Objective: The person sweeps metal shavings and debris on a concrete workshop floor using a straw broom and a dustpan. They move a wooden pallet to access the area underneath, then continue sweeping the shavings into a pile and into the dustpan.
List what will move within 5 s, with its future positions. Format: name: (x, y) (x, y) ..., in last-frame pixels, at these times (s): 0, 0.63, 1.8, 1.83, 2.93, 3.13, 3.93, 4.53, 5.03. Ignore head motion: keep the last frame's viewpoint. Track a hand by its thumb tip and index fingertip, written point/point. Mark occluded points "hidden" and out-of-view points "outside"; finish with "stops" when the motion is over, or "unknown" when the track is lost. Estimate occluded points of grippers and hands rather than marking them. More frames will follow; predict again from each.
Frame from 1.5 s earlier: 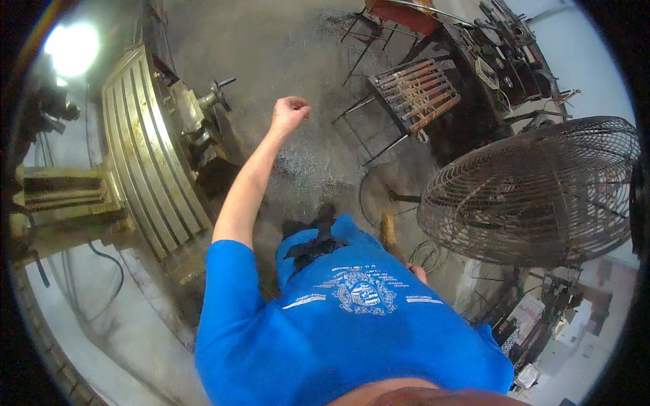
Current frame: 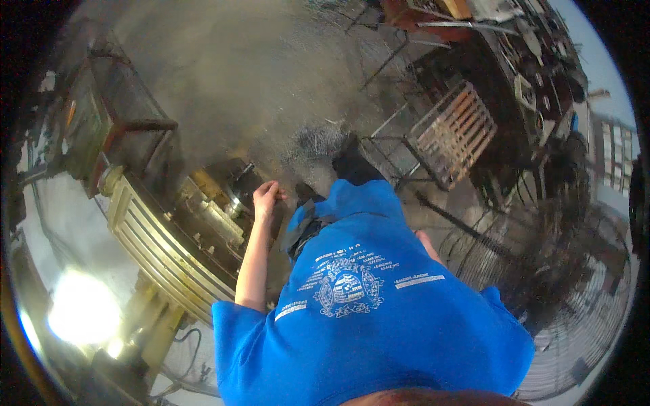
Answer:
straw broom: hidden hidden (323, 133) (322, 133) (301, 123) (283, 134) (344, 237) (332, 207) (308, 221)
left hand: (277, 183)/(278, 183) (271, 142)/(273, 145) outside outside outside (298, 2)/(294, 4) (322, 54)/(320, 54) (332, 86)/(329, 89) (307, 67)/(304, 67)
right hand: (414, 232)/(409, 233) (418, 181)/(411, 183) (315, 171)/(311, 168) (313, 169)/(309, 166) (279, 122)/(282, 123) (271, 138)/(271, 138) (331, 231)/(331, 230) (316, 218)/(319, 216) (296, 216)/(295, 214)

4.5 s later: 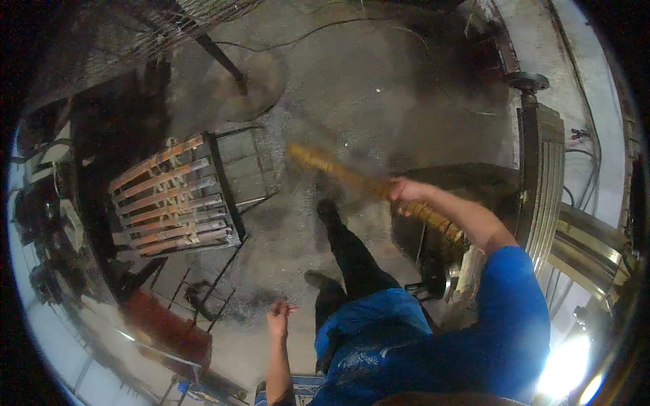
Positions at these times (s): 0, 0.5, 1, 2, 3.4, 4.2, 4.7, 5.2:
straw broom: (362, 183) (382, 156) (394, 189) (406, 182) (457, 145) (409, 161) (434, 154) (360, 188)
left hand: (285, 305)/(287, 300) (293, 320)/(294, 317) (279, 300)/(281, 295) (284, 305)/(286, 304) (266, 268)/(269, 268) (379, 186)/(385, 194) (409, 179)/(407, 184) (354, 253)/(352, 256)
right hand: (389, 195)/(381, 183) (390, 175)/(389, 175) (415, 204)/(410, 200) (420, 196)/(414, 185) (453, 148)/(452, 149) (398, 175)/(391, 176) (414, 165)/(416, 163) (351, 203)/(352, 200)

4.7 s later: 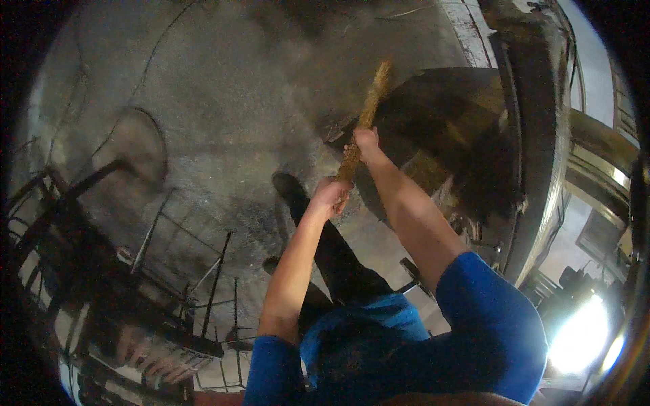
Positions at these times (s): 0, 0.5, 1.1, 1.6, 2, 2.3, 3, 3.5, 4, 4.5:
straw broom: (367, 120) (297, 214) (340, 156) (327, 143) (308, 244) (332, 198) (393, 26) (243, 131) (275, 102) (270, 164)
wooden slatted stool with metal legs: (162, 352) (162, 352) (162, 352) (162, 352) (162, 352) (162, 352) (155, 353) (149, 353) (166, 357) (163, 353)
left hand: (345, 186)/(346, 192) (323, 304)/(322, 305) (335, 296)/(338, 285) (224, 341)/(227, 333) (224, 345)/(228, 332) (215, 346)/(218, 332) (204, 333)/(208, 324) (209, 348)/(213, 342) (214, 349)/(216, 344) (213, 347)/(213, 338)
right hand: (350, 136)/(351, 132) (299, 220)/(299, 215) (349, 165)/(347, 151) (322, 158)/(327, 145) (338, 270)/(326, 252) (352, 214)/(336, 189) (390, 29)/(386, 27) (274, 174)/(269, 147) (294, 125)/(290, 100) (292, 170)/(274, 155)

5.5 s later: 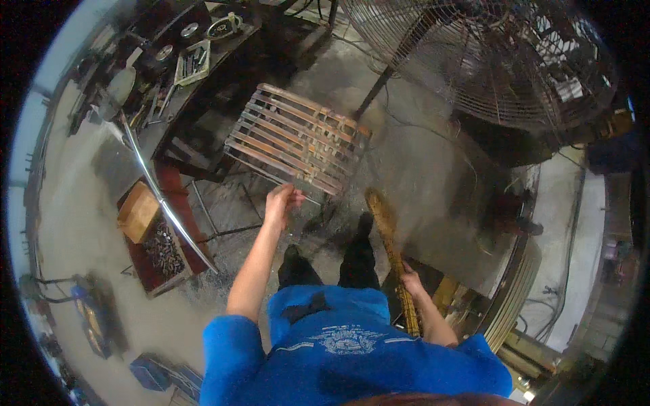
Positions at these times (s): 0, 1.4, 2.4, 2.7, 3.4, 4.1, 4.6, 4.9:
straw broom: (392, 254) (408, 223) (381, 135) (380, 133) (357, 93) (286, 84) (260, 95) (255, 105)
wooden slatted stool with metal legs: (298, 138) (292, 142) (299, 132) (300, 119) (314, 139) (278, 170) (288, 207) (289, 236)
left hand: (291, 185)/(296, 185) (276, 139)/(276, 141) (292, 136)/(286, 139) (296, 122)/(287, 121) (318, 134)/(309, 134) (280, 169)/(278, 176) (285, 212)/(285, 221) (283, 241)/(286, 250)
right hand: (401, 274)/(402, 263) (427, 243)/(422, 236) (405, 140)/(405, 141) (402, 137)/(403, 138) (366, 81)/(368, 82) (288, 81)/(289, 81) (261, 80)/(263, 80) (253, 102)/(255, 102)

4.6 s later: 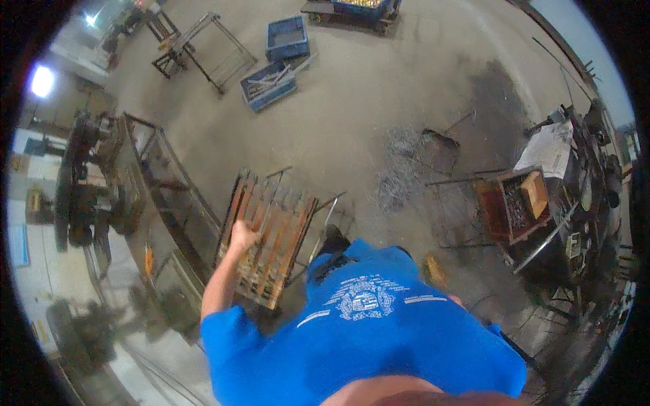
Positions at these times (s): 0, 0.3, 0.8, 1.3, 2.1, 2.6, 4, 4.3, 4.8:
straw broom: (436, 274) (425, 264) (430, 264) (394, 330) (387, 312) (392, 336) (473, 379) (471, 379) (471, 355)
wooden slatted stool with metal legs: (264, 240) (248, 224) (228, 183) (234, 174) (283, 159) stops
left hand: (257, 235)/(252, 229) (243, 214)/(237, 212) (221, 170)/(221, 175) (225, 160)/(222, 161) (342, 130)/(350, 130) (420, 226)/(426, 227) (464, 388)/(460, 385) (465, 386)/(464, 385) (463, 390)/(456, 391)
right hand: (452, 285)/(451, 286) (430, 264)/(429, 266) (427, 270)/(426, 271) (394, 324)/(393, 324) (374, 320)/(378, 317) (367, 338)/(377, 340) (460, 371)/(460, 370) (459, 374)/(459, 374) (453, 356)/(459, 351)

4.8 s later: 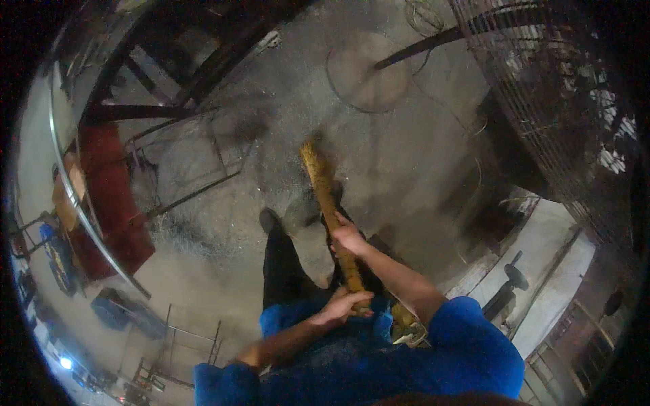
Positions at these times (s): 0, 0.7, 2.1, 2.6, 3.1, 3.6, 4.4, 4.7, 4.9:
straw broom: (330, 215) (353, 156) (296, 83) (303, 81) (310, 159) (295, 216) (328, 225) (272, 280) (285, 269)
left hand: (367, 290)/(367, 292) (440, 200)/(442, 204) (325, 124)/(334, 122) (369, 114)/(378, 115) (404, 161)/(404, 157) (350, 237)/(352, 231) (354, 257)/(360, 254) (323, 273)/(324, 271) (354, 267)/(350, 262)
right hand: (332, 232)/(330, 211) (379, 168)/(366, 148) (308, 101)/(308, 100) (324, 99)/(309, 85) (340, 163)/(321, 145) (311, 218)/(293, 203) (325, 217)/(325, 212) (274, 271)/(265, 270) (294, 265)/(277, 259)

